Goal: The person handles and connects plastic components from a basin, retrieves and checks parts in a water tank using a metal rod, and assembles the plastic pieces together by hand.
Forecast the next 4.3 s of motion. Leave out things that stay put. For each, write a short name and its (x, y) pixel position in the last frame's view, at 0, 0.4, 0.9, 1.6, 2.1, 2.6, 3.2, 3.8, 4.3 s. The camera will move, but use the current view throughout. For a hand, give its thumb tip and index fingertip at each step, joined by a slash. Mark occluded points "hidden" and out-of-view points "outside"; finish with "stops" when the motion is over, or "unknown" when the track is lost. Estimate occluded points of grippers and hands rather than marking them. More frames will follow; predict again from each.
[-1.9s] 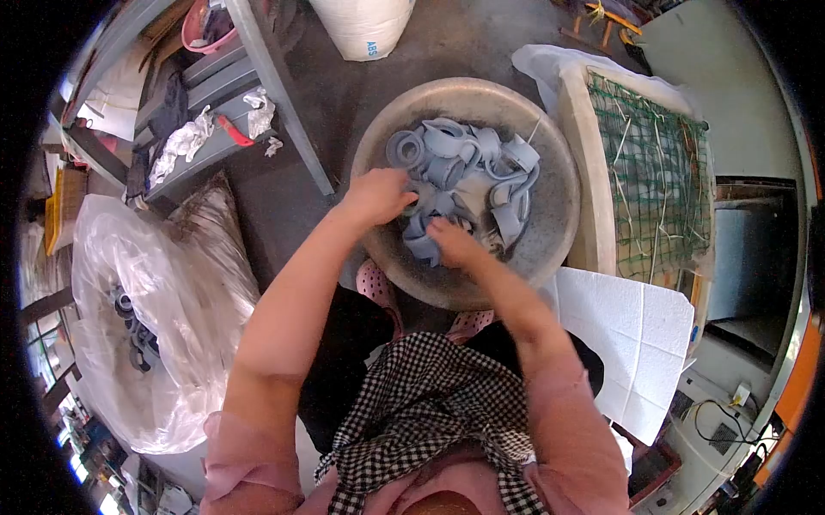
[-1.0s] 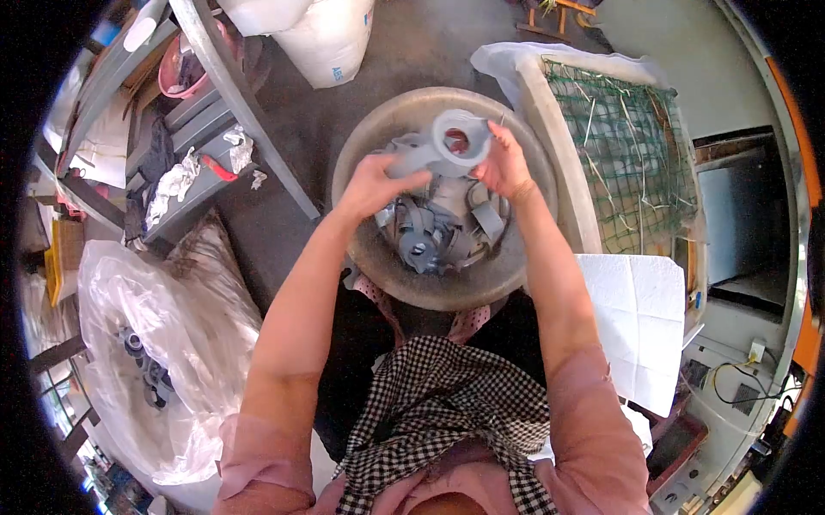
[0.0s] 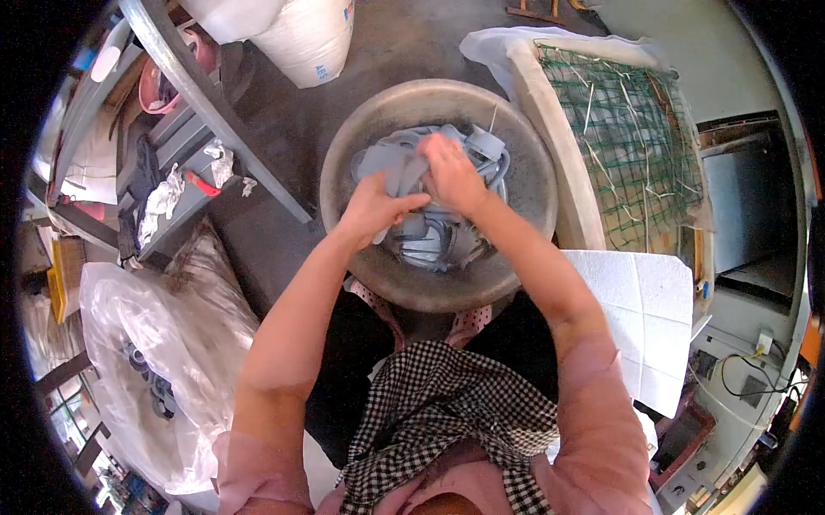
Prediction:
bunch of gray plastic ring-handle parts: (391, 167) (372, 140) (325, 157) (430, 185) (421, 196) (434, 181) (266, 198) (477, 142) (87, 383)
left hand: (422, 184)/(415, 192) (356, 144)/(356, 169) (348, 140)/(358, 148) (489, 200)/(476, 201) (478, 166)/(478, 156) (454, 146)/(494, 154) (341, 159)/(326, 152) (325, 162)/(325, 168) (73, 376)/(72, 363)
right hand: (422, 171)/(421, 142) (447, 223)/(449, 204) (454, 213)/(463, 216) (499, 206)/(529, 182) (491, 228)/(496, 193) (490, 246)/(496, 185) (521, 195)/(545, 166) (510, 190)/(507, 173) (499, 215)/(503, 204)

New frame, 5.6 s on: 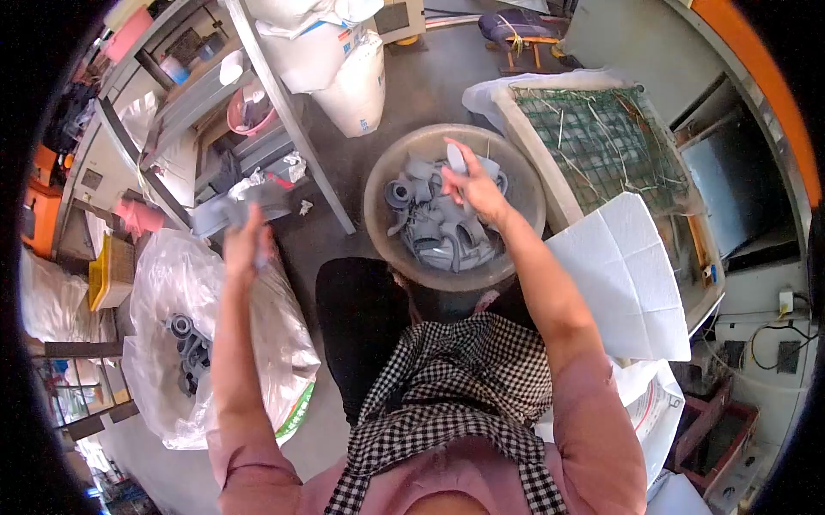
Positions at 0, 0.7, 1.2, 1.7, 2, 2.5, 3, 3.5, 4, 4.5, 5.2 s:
bunch of gray plastic ring-handle parts: (242, 212) (193, 338) hidden hidden hidden hidden hidden hidden hidden hidden hidden
gray plastic ring with handle: hidden hidden hidden (417, 166) (434, 163) (476, 117) (536, 124) (510, 122) (619, 140) (612, 156) (688, 235)
gray plastic ring with handle: hidden hidden (516, 208) (510, 149) (522, 141) (542, 156) (580, 191) (733, 200) (675, 272) (668, 299) (668, 299)
long metal rod: hidden hidden hidden hidden hidden hidden (701, 253) (701, 253) (701, 253) (672, 283) (709, 314)
left hand: (256, 206)/(262, 225) (176, 307)/(165, 311) (430, 170)/(422, 159) (419, 145)/(399, 155) (427, 144)/(434, 158) (504, 139)/(492, 136) (564, 148)/(548, 152) (525, 133)/(519, 154) (625, 194)/(617, 197) (616, 222)/(614, 207) (705, 256)/(694, 251)
right hand: (447, 163)/(442, 159) (468, 166)/(473, 164) (461, 227)/(469, 222) (480, 174)/(470, 164) (479, 174)/(460, 158) (520, 136)/(523, 141) (572, 147)/(556, 144) (715, 162)/(710, 160) (663, 261)/(667, 253) (648, 340)/(655, 330) (686, 322)/(688, 313)

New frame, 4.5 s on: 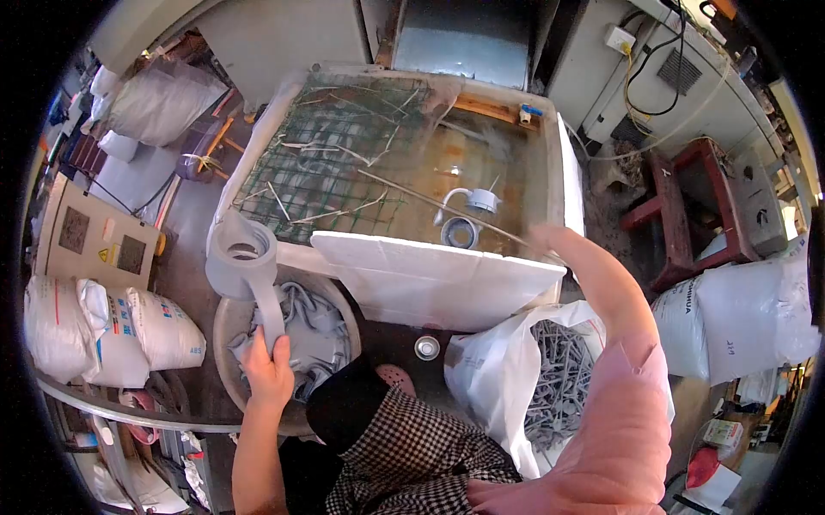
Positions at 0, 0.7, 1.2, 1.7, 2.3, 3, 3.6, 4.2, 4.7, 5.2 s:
gray plastic ring with handle: (242, 261) (397, 187) (459, 220) stops
gray plastic ring with handle: (482, 201) (482, 201) (482, 201) (482, 201) (488, 210) (489, 156) (481, 128) (498, 137) stops
long metal rod: (467, 216) (531, 203) (622, 197) (464, 245) stops
white foam board: (436, 279) (436, 279) (443, 286) (439, 296) (423, 301) (447, 285) stops
left hand: (284, 334)/(272, 321) (402, 217)/(390, 226) (453, 258)/(432, 248) (443, 299)/(431, 280) (435, 309)/(431, 282) (474, 236)/(461, 234) (475, 170)/(488, 141) (490, 174)/(506, 143) (502, 168)/(505, 151) (495, 179)/(504, 147)
right hand: (531, 252)/(529, 234) (535, 211)/(529, 199) (640, 221)/(634, 205) (528, 266)/(526, 254) (482, 197)/(486, 189) (503, 162)/(489, 149) (494, 138)/(493, 126) (510, 136)/(517, 126) (517, 135)/(526, 126) (510, 133)/(524, 131)

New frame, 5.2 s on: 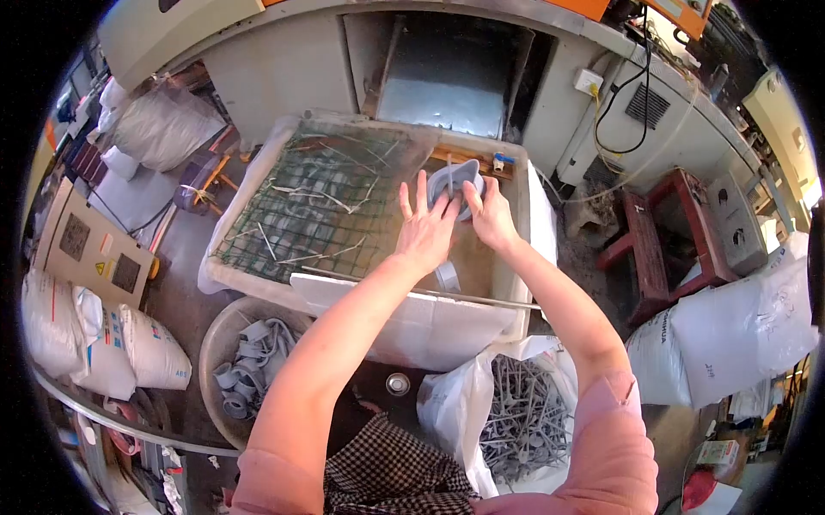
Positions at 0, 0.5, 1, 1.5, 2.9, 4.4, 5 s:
gray plastic ring with handle: (455, 187) (453, 224) (461, 235) (461, 235) (461, 235) (457, 247) (436, 224)
long metal rod: (441, 295) (441, 295) (441, 295) (503, 285) (498, 260) (586, 319) (543, 286)
white foam board: (415, 326) (415, 326) (415, 326) (406, 321) (401, 337) (404, 345) (407, 341)
left hand: (450, 227)/(458, 199) (430, 250)/(424, 242) (527, 410)/(539, 391) (430, 319)/(416, 286) (410, 350)/(406, 325) (399, 361)/(401, 336) (401, 354)/(403, 328)
right hand: (463, 186)/(480, 182) (441, 226)/(480, 222) (518, 316)/(511, 291) (554, 295)/(542, 280) (524, 272)/(518, 260) (633, 344)/(632, 326) (581, 316)/(581, 303)

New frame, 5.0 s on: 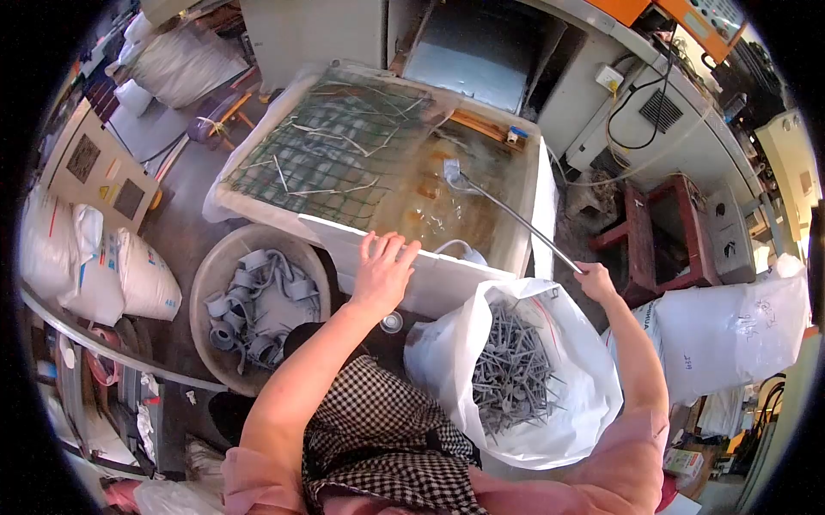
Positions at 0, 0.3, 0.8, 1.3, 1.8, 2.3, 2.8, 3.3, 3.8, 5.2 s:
gray plastic ring with handle: (473, 257) (473, 257) (473, 257) (473, 257) (473, 257) (473, 257) (473, 257) (477, 249) (468, 229) (444, 206)
gray plastic ring with handle: (452, 170) (426, 156) hidden hidden hidden hidden hidden hidden hidden hidden
long metal rod: (544, 239) (507, 213) (468, 196) (448, 194) (451, 177) (565, 188) (627, 262) (568, 254) (568, 211) (589, 241)
white foam board: (410, 273) (403, 263) (386, 248) (381, 238) (383, 233) (404, 255) (413, 264) (403, 259) (405, 259) (397, 269)
left hand: (410, 272)/(417, 244) (408, 269)/(415, 243) (402, 253)/(412, 233) (403, 251)/(415, 229) (410, 245)/(419, 226) (410, 250)/(419, 231) (406, 256)/(418, 237) (405, 255)/(416, 235) (404, 256)/(416, 238) (397, 262)/(410, 244)
right hand: (575, 276)/(576, 264) (538, 243)/(538, 236) (485, 214)/(485, 210) (451, 202)/(450, 199) (462, 189)/(461, 179) (621, 215)/(617, 207) (697, 293)/(689, 286) (613, 275)/(607, 268) (621, 252)/(618, 240) (649, 275)/(646, 273)

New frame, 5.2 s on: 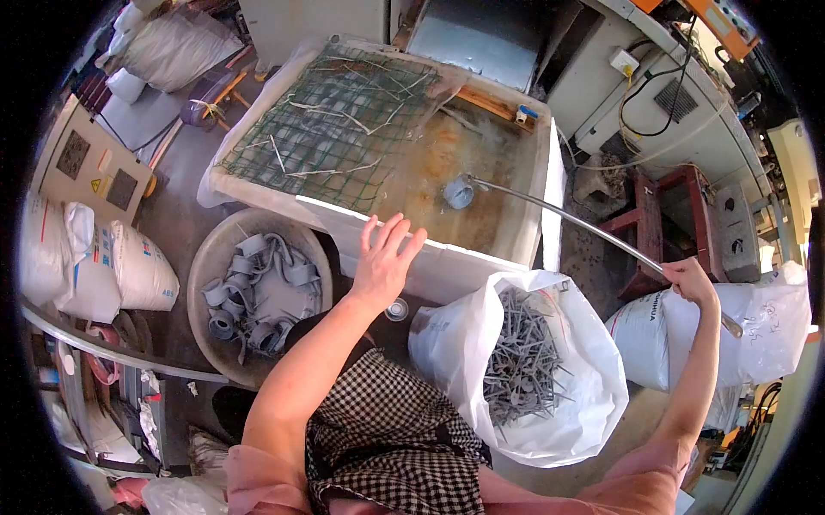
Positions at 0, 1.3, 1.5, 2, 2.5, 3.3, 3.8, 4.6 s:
gray plastic ring with handle: (459, 193) (409, 148) (403, 146) (409, 147) hidden hidden hidden hidden
long metal rod: (616, 241) (476, 180) (477, 181) (526, 211) (513, 206) (479, 209) (507, 218) (461, 211)
white foam board: (406, 260) (392, 247) (386, 238) (396, 249) (390, 248) stops
right hand: (665, 273)/(661, 270) (493, 187)/(493, 188) (496, 193)/(496, 192) (575, 245)/(574, 241) (551, 227)/(550, 223) (501, 216)/(501, 212) (548, 230)/(544, 226) (477, 213)/(475, 207)

